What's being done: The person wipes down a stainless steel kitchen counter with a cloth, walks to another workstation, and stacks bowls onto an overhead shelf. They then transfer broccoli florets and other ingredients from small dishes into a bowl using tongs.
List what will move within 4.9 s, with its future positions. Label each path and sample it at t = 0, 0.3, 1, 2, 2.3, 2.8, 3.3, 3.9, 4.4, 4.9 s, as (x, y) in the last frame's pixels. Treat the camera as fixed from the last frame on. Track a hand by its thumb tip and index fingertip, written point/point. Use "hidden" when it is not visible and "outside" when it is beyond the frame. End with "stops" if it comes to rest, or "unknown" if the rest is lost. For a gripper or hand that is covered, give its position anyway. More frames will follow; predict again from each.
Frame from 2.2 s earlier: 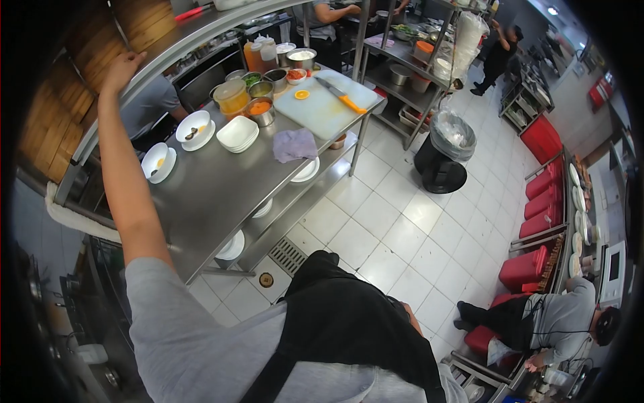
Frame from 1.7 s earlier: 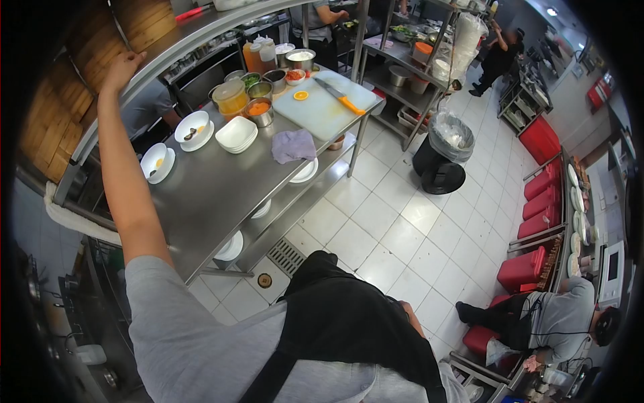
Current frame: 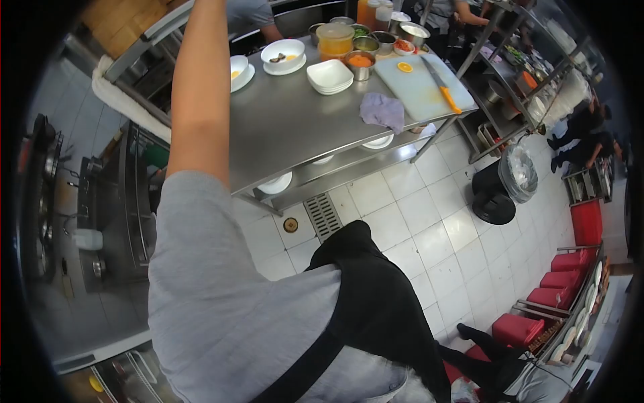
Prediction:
purple cleaning cloth: (382, 111) (382, 111) hidden (257, 137) (231, 99) (227, 102) (223, 130) (254, 110) (221, 205) (181, 109)

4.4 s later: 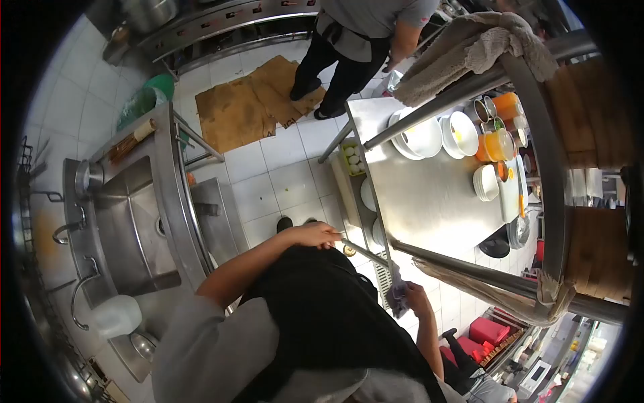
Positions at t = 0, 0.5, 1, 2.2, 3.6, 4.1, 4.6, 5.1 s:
purple cleaning cloth: (399, 294) (342, 160) (363, 114) (410, 112) (451, 239) (416, 209) (421, 226) (421, 226)
left hand: (337, 236)/(334, 238) (342, 150)/(344, 141) (366, 127)/(381, 114) (400, 108)/(414, 105) (449, 232)/(457, 220) (418, 176)/(417, 191) (373, 186)/(369, 187) (394, 252)/(388, 251)
right hand: (402, 284)/(397, 282) (397, 203)/(401, 184) (397, 196)/(399, 185) (348, 233)/(350, 230) (403, 315)/(407, 313) (367, 332)/(368, 331) (448, 317)/(448, 312) (383, 357)/(378, 358)

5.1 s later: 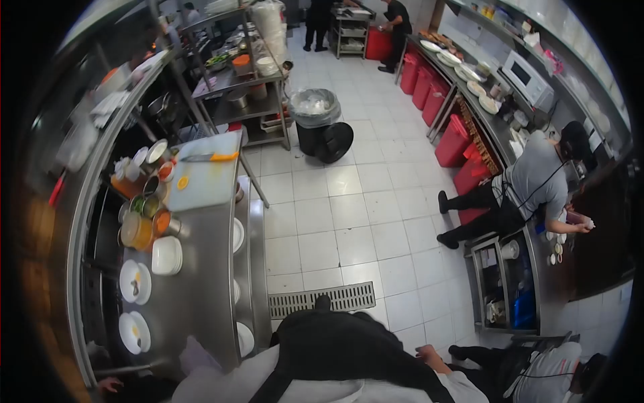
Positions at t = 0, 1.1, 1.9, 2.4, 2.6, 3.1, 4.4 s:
left hand: (252, 352)/(253, 354) (334, 189)/(332, 194) (350, 131)/(347, 138) (307, 72)/(296, 69) (289, 59)/(281, 52) (281, 58)/(275, 55) (247, 47)/(248, 57)
right hand: (416, 346)/(416, 349) (424, 171)/(423, 175) (411, 102)/(410, 105) (371, 74)/(371, 77) (373, 75)/(374, 78) (360, 74)/(356, 75) (247, 53)/(247, 56)

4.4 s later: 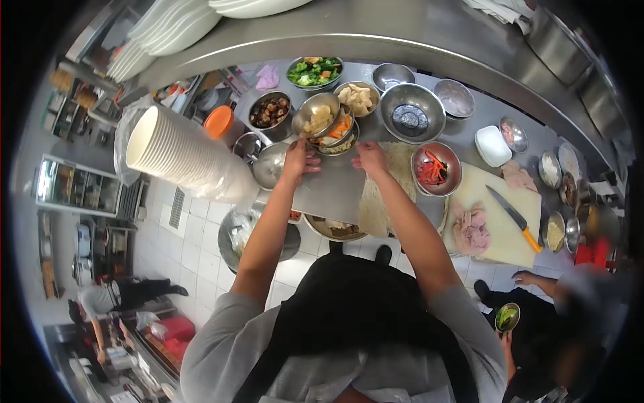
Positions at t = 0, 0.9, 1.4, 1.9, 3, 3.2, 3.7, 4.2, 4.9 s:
empty steel bowl with white residue: (454, 98) hidden hidden hidden (505, 174) (501, 186) (566, 184) (563, 188) (481, 290)
empty shiny steel bowl: (392, 78) (392, 78) hidden hidden (482, 139) (491, 173) (552, 170) (557, 196) hidden
stack of steel bowls with chopped vegetables: (326, 123) (360, 122) stops
left hand: (303, 131)/(305, 140) (343, 125)/(334, 123) (330, 126)/(323, 130) (338, 98)/(333, 92) (472, 109)/(465, 114) (488, 146)/(480, 141) (454, 186)/(458, 186) (392, 213)/(397, 211) (347, 185)/(351, 183)
right hand: (357, 141)/(359, 142) (412, 147)/(412, 150) (460, 110)/(456, 113) (499, 121)/(494, 121) (494, 196)/(495, 198) (495, 203)/(496, 207) (549, 196)/(549, 197) (548, 203)/(548, 205) (524, 196)/(521, 191)

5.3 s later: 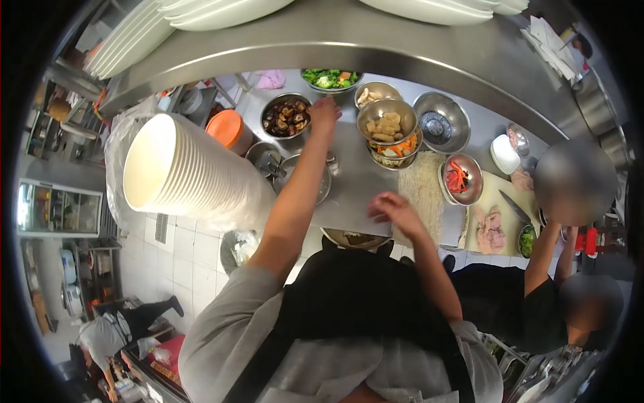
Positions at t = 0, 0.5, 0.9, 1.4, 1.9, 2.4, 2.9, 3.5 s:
stack of steel bowls with chopped vegetables: (391, 133) (391, 133) (393, 133) (432, 136) (445, 120) stops
steel bowl of broccoli: (331, 80) (342, 93) (349, 103) (357, 115) (370, 126) (377, 159) (379, 185) (390, 196)
left hand: (330, 92)/(331, 96) (337, 74)/(335, 79) (332, 78)/(338, 79) (352, 97)/(357, 97) (364, 144)/(365, 140) (367, 180)/(368, 174) (360, 205)/(362, 196) (366, 211)/(366, 215)
right hand: (378, 200)/(374, 199) (390, 188)/(384, 184) (391, 155)/(385, 151) (419, 141)/(416, 135) (400, 181)/(403, 173) (404, 215)/(404, 203) (408, 222)/(412, 211) (580, 244)/(583, 239)

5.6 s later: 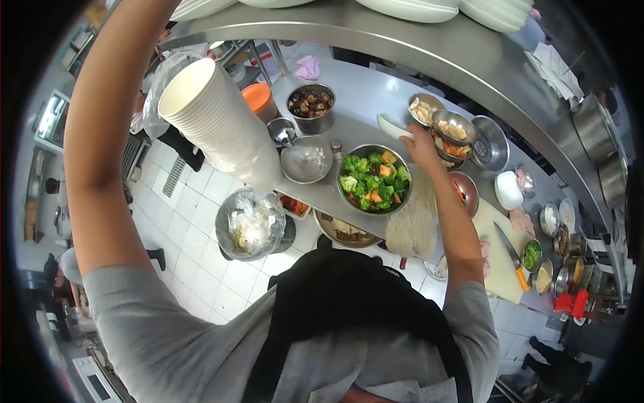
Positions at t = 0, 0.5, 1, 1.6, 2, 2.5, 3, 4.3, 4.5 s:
small white square dish: hidden hidden hidden (363, 146) (357, 116) (351, 124) (360, 124) stops
small white square dish: hidden hidden hidden hidden hidden outside outside (302, 137) (347, 103)
small white square dish: hidden hidden hidden hidden hidden outside outside (414, 153) (395, 106)

